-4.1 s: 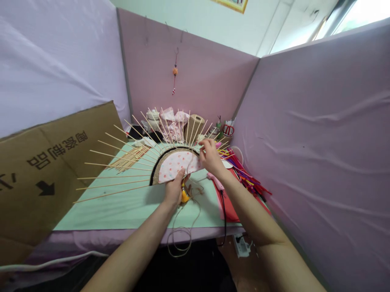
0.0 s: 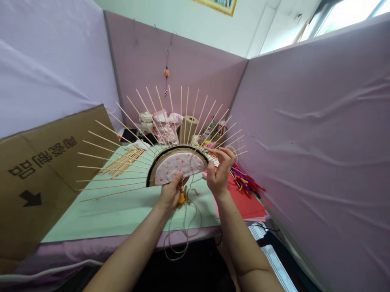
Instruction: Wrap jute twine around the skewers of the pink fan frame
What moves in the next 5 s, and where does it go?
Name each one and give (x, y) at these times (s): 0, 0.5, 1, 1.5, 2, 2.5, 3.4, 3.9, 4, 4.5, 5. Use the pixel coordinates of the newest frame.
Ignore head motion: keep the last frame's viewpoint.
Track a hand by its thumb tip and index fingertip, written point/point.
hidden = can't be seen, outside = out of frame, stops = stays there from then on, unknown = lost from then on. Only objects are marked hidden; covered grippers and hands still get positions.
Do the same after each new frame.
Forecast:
pink hot glue gun: (205, 174) (205, 174) (205, 174) (205, 174) (211, 173) (230, 168) (228, 172) stops
left hand: (195, 171)/(191, 170) (195, 171)/(191, 170) (194, 170)/(190, 168) (193, 169)/(189, 169) (188, 167)/(183, 167) (189, 168)/(184, 168) (196, 174)/(191, 169) stops

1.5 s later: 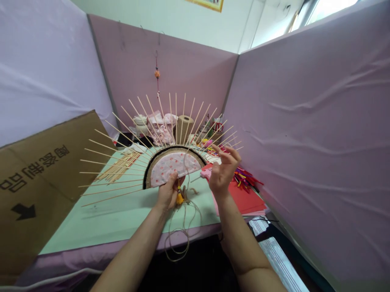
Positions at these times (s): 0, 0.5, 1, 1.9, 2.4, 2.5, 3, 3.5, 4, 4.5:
pink hot glue gun: (207, 174) (209, 172) (226, 166) (223, 171) (222, 171) (222, 171) (222, 171) (222, 171) stops
left hand: (189, 170)/(186, 170) (184, 168)/(179, 168) (185, 169)/(181, 169) (193, 175)/(188, 170) stops
right hand: (233, 161)/(237, 152) (219, 175)/(226, 171) (236, 165)/(233, 170) (238, 177)/(224, 180) stops

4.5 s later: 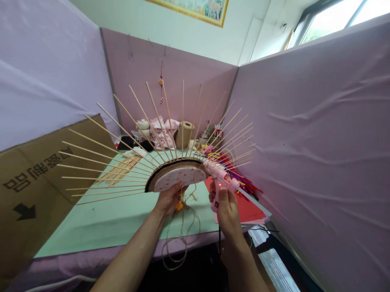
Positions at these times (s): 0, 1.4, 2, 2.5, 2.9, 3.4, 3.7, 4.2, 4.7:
pink fan frame with skewers: (177, 171) (177, 171) (177, 173) (178, 172) (174, 170) (166, 169) (166, 170) (170, 171) (175, 171)
length of jute twine: (190, 212) (190, 212) (190, 212) (190, 212) (190, 212) (190, 212) (190, 212) (182, 200) hidden
pink hot glue gun: (219, 176) (218, 177) (217, 178) (217, 178) (231, 180) (214, 184) (215, 188) stops
left hand: (195, 181)/(190, 171) (196, 180)/(191, 173) (197, 181)/(193, 173) (197, 181)/(193, 173) (193, 178)/(188, 175) (185, 173)/(181, 174) (185, 173)/(180, 172) (190, 175)/(186, 172) (191, 175)/(188, 175)
right hand: (235, 184)/(223, 185) (232, 186)/(222, 186) (229, 187)/(220, 187) (229, 186)/(221, 186) (235, 190)/(231, 183) (226, 185)/(233, 183) (197, 182)/(201, 176) (193, 142)/(196, 148) unknown

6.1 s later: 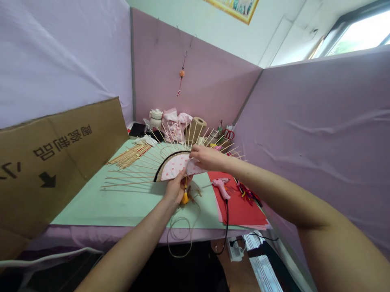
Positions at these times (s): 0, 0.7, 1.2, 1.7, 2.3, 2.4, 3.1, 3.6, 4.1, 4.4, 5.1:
pink fan frame with skewers: (181, 164) (187, 165) (186, 164) (187, 165) (187, 166) (188, 166) (190, 166) (191, 166) stops
length of jute twine: (191, 199) (170, 177) (154, 161) (149, 163) (149, 164) (150, 164) (152, 167) (152, 167) (153, 167) stops
left hand: (199, 167)/(197, 164) (203, 170)/(200, 170) (201, 168)/(198, 170) (201, 169)/(199, 169) (203, 170)/(201, 170) (203, 170)/(201, 171) (205, 170)/(203, 172) (206, 171)/(203, 172) stops

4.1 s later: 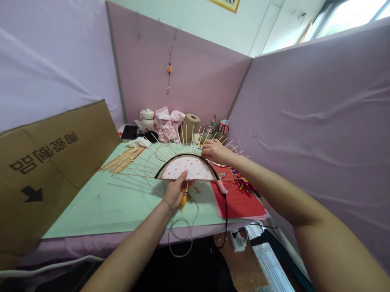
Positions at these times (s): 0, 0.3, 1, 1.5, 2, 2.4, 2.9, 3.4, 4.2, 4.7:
right hand: (214, 153)/(216, 156) (216, 148)/(216, 152) (215, 153)/(216, 156) (213, 153)/(214, 156) (215, 152)/(215, 154) (215, 151)/(216, 153) (214, 154)/(216, 155) (221, 151)/(222, 153) (224, 152)/(223, 154) (221, 157)/(222, 158)

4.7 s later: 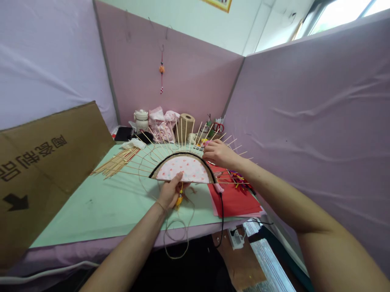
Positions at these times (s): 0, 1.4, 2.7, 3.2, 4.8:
pink fan frame with skewers: (182, 166) (185, 167) (174, 164) stops
length of jute twine: (140, 172) (140, 171) (131, 179) (131, 179) (179, 206)
right hand: (215, 157)/(217, 158) (212, 151)/(213, 152) (211, 157)/(208, 146) (203, 158)/(207, 143) (206, 200)/(193, 193)

